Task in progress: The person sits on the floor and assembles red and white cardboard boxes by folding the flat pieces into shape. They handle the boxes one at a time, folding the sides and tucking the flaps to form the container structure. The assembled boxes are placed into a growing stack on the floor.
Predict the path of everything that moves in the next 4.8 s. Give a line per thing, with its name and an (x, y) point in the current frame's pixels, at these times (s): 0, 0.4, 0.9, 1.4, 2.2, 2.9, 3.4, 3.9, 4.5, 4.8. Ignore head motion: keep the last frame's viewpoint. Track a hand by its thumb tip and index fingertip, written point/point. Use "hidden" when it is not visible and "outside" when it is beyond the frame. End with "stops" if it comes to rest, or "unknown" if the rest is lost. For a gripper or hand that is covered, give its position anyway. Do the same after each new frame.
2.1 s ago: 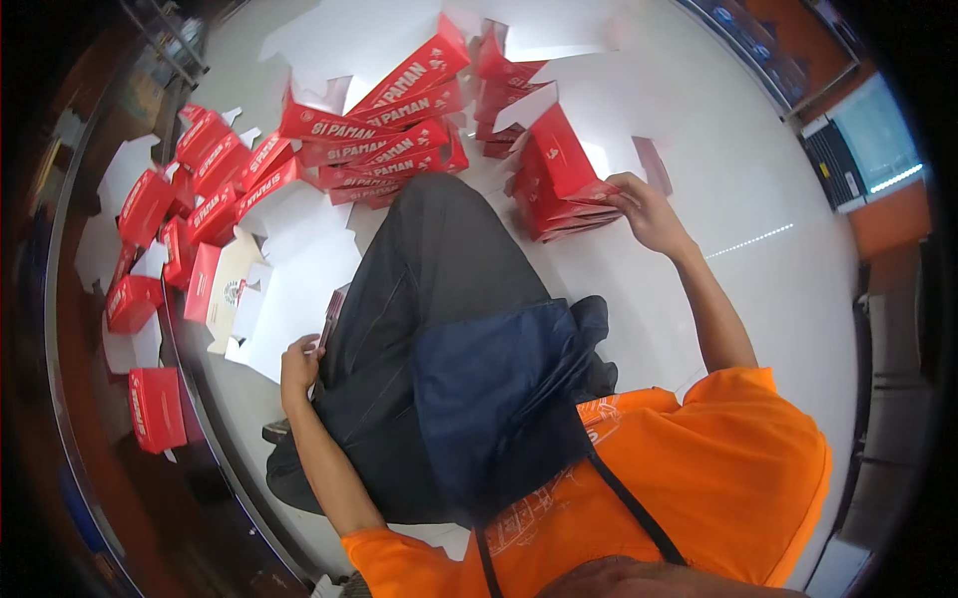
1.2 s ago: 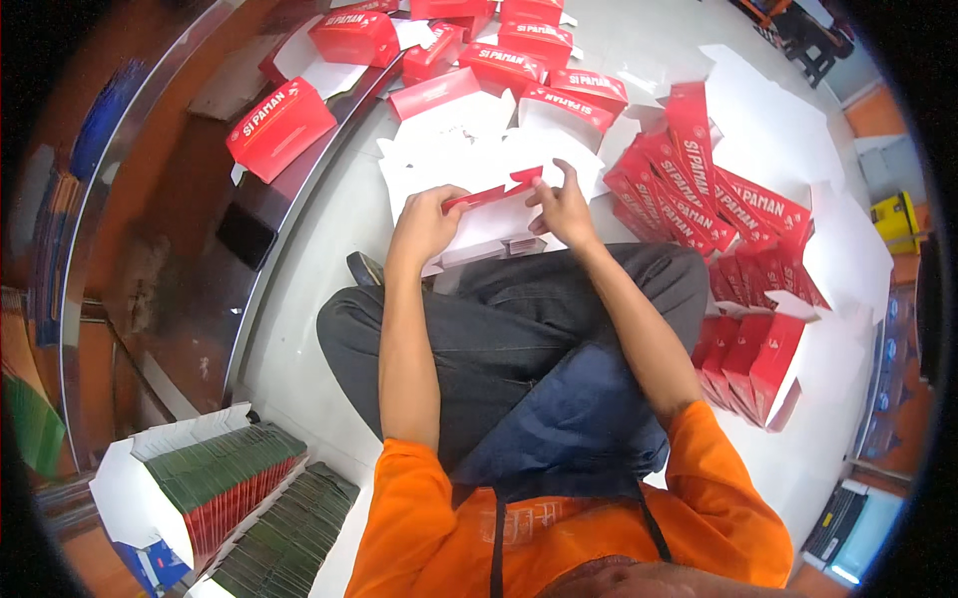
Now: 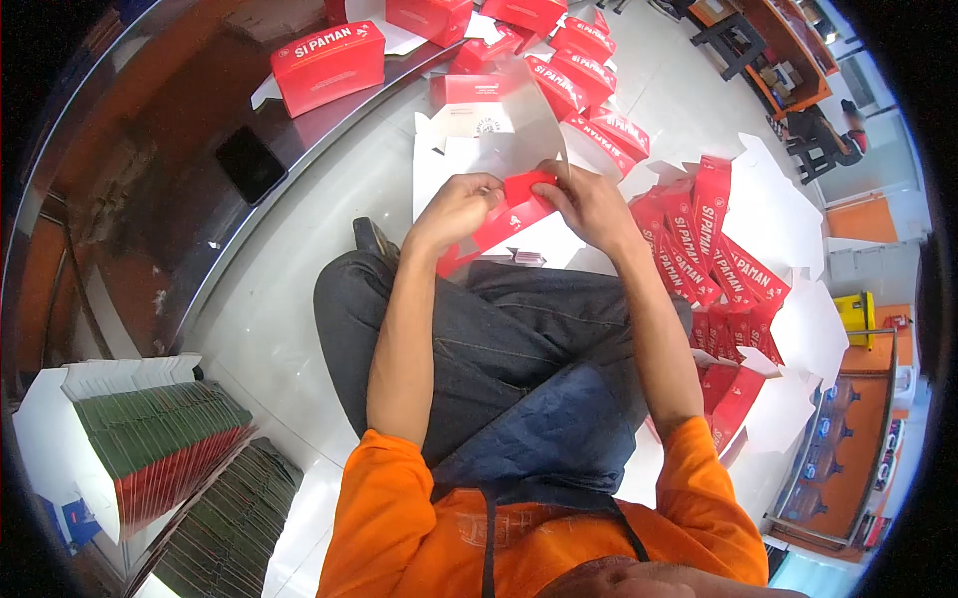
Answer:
red and white cardboard box: (506, 202) (497, 217) (485, 154) (486, 146) (483, 146) (518, 213) (522, 212) (513, 230) (506, 173) (499, 182)
left hand: (499, 194)/(505, 196) (502, 183)/(511, 184) (467, 141)/(471, 124) (491, 153)/(492, 129) (458, 133)/(473, 113) (523, 234)/(515, 229) (524, 212)/(527, 218) (515, 227)/(519, 222) (500, 155)/(492, 146) (475, 137)/(472, 124)
right hand: (543, 188)/(546, 172) (538, 197)/(527, 162) (527, 242)/(503, 187) (525, 207)/(523, 168) (512, 183)/(549, 123) (567, 210)/(571, 203) (601, 177)/(596, 178) (551, 224)/(546, 207) (515, 231)/(520, 180) (536, 235)/(528, 185)

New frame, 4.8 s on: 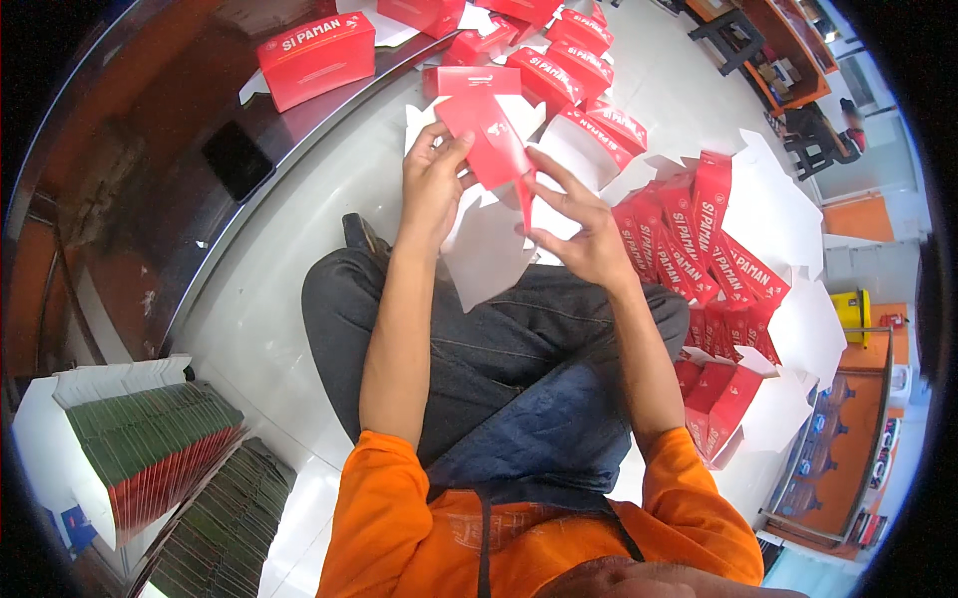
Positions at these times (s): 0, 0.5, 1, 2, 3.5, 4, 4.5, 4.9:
red and white cardboard box: (491, 176) (493, 167) (686, 204) (750, 409) stops
red and white cardboard box: hidden hidden hidden (482, 197) (544, 186) (512, 201) (511, 221) (509, 230)
left hand: (466, 130)/(463, 116) (498, 151)/(483, 128) (513, 207)/(523, 200) (473, 238)/(479, 232) (505, 204)/(521, 182) (508, 204)/(522, 179) (505, 209)/(533, 178) (506, 213)/(529, 181)
right hand: (529, 232)/(521, 180) (517, 205)/(523, 169) (570, 260)/(656, 158) (721, 448)/(728, 430) (571, 189)/(567, 180) (559, 186)/(535, 164) (559, 202)/(540, 182) (545, 207)/(545, 197)

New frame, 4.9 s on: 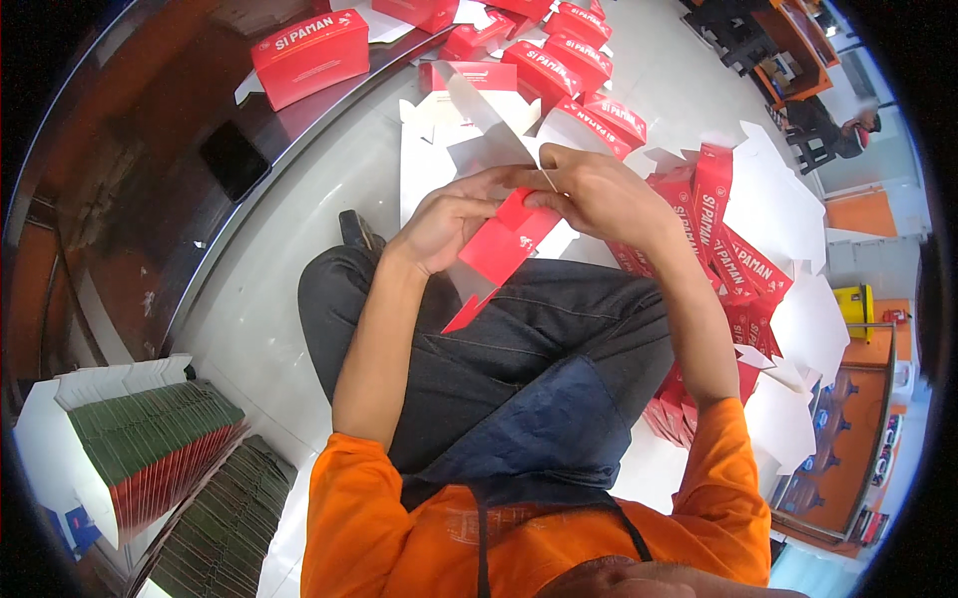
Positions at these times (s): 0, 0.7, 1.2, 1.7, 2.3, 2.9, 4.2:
red and white cardboard box: (506, 224) (481, 161) (477, 151) (471, 145) (498, 223) (491, 229) (463, 168)
left hand: (501, 208)/(525, 175) (456, 143)/(457, 115) (482, 159)/(486, 135) (464, 149)/(463, 108) (493, 225)/(494, 219) (495, 224)/(499, 213) (438, 129)/(425, 110)
right hand: (541, 201)/(542, 191) (501, 241)/(497, 194) (519, 208)/(513, 164) (524, 197)/(532, 161) (553, 201)/(557, 193) (543, 212)/(542, 200) (504, 240)/(487, 200)

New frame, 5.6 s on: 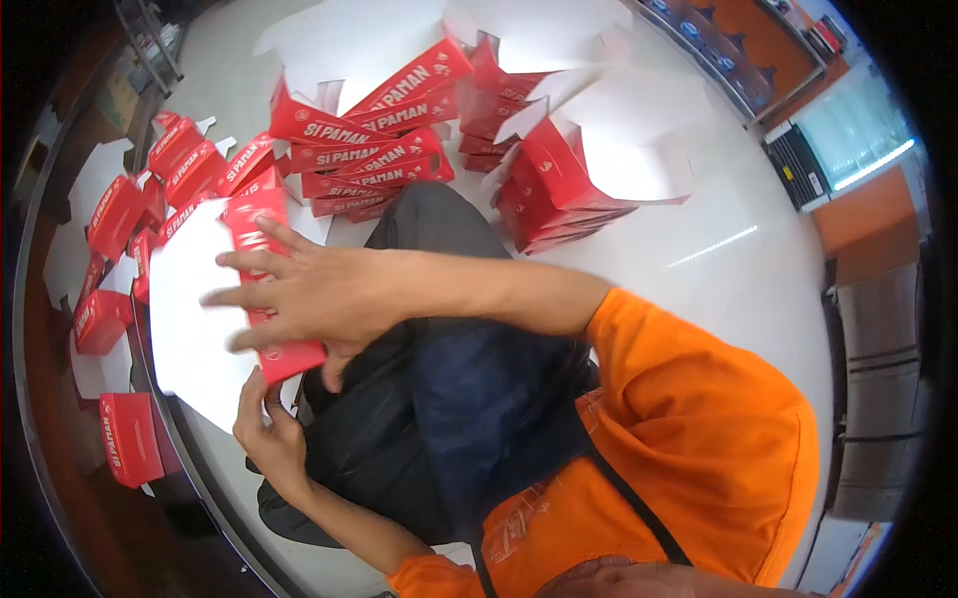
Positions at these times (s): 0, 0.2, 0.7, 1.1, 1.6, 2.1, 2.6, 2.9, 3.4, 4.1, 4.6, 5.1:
red and white cardboard box: (239, 292) (325, 241) (614, 152) (593, 145) (587, 147) (595, 146) (591, 144) (585, 143) (568, 149) (589, 143) stops
red and white cardboard box: hidden hidden (263, 345) (263, 345) (263, 345) (263, 345) (263, 345) (263, 345) (263, 345) (263, 345) (250, 338) (266, 381)
left hand: (266, 392)/(263, 371) (289, 391)/(297, 369) (303, 342)/(286, 314) (317, 342)/(308, 316) (324, 343)/(317, 315) (329, 342)/(324, 316) (333, 344)/(329, 317) (335, 346)/(330, 321) (330, 345)/(324, 324) (303, 374)/(297, 361) (234, 362)/(227, 352) (258, 383)/(263, 376)
right hand: (319, 384)/(241, 340) (413, 371)/(380, 361) (656, 201)/(634, 185) (626, 183)/(605, 175) (636, 184)/(629, 183) (635, 189)/(626, 185) (630, 187)/(628, 187) (638, 174)/(636, 177) (622, 185)/(612, 169) (300, 314)/(293, 301) (276, 353)/(255, 339) (261, 325)/(258, 319)

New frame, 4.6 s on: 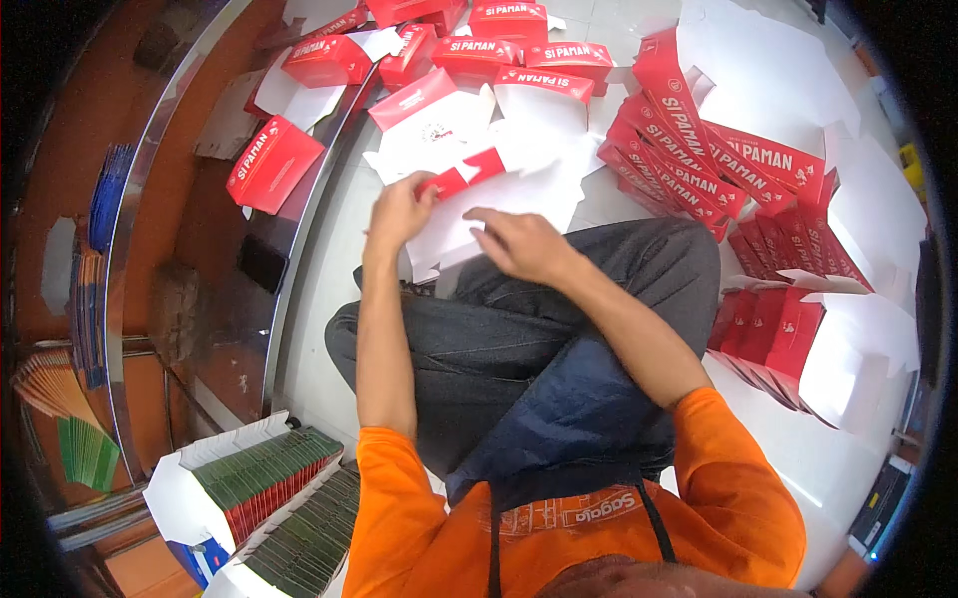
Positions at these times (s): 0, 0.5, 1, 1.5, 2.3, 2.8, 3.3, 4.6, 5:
red and white cardboard box: (472, 194) (458, 245) (465, 264) (450, 177) (446, 168) (451, 149) (432, 247) (417, 282) (418, 284)
left hand: (434, 195)/(435, 181) (444, 234)/(451, 230) (458, 243)/(469, 241) (427, 166)/(427, 147) (437, 162)/(426, 144) (413, 141)/(412, 125) (441, 295)/(436, 287) (430, 267)/(434, 255) (433, 276)/(448, 263)
right hand: (482, 228)/(476, 200) (494, 198)/(493, 188) (479, 252)/(477, 231) (473, 224)/(482, 166) (488, 211)/(473, 168) (483, 215)/(488, 162) (462, 229)/(470, 187) (461, 258)/(448, 237) (461, 271)/(445, 251)

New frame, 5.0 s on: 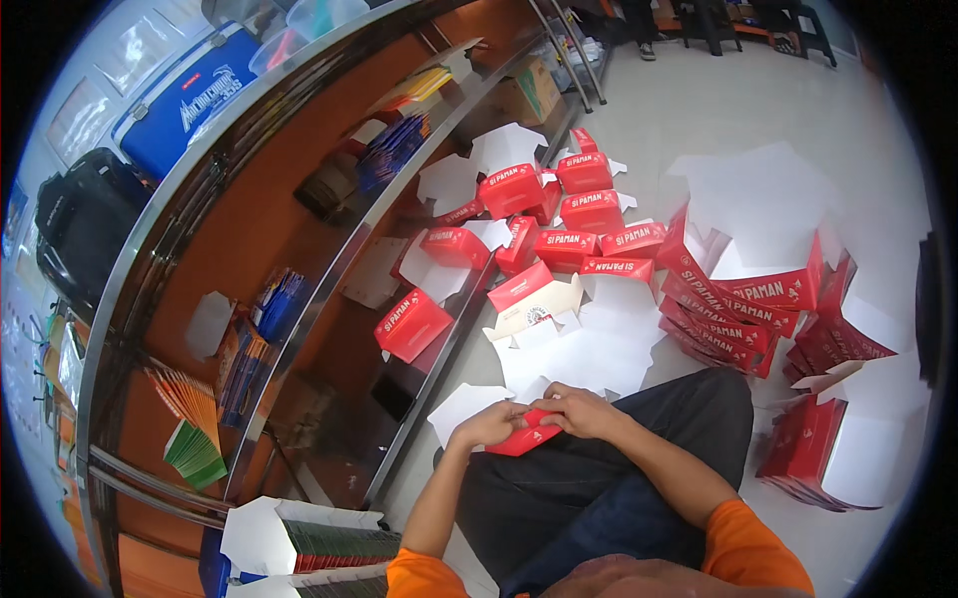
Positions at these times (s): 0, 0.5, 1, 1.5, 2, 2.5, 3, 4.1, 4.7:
red and white cardboard box: (509, 426) (516, 419) (540, 360) (531, 362) (520, 369) (519, 364) (510, 365) (537, 368) (528, 369)
left hand: (523, 425)/(537, 416) (528, 402)/(532, 402) (519, 324)/(529, 324) (518, 343)/(521, 336) (501, 342)/(505, 326) (511, 348)/(500, 329) (521, 360)/(517, 348) (530, 357)/(534, 346) (551, 369)/(553, 363)
right hand: (544, 422)/(534, 407) (540, 407)/(539, 367) (558, 394)/(543, 361) (556, 387)/(551, 349) (548, 408)/(534, 377) (538, 411)/(530, 381) (539, 410)/(532, 373) (558, 390)/(552, 357) (562, 383)/(563, 346)

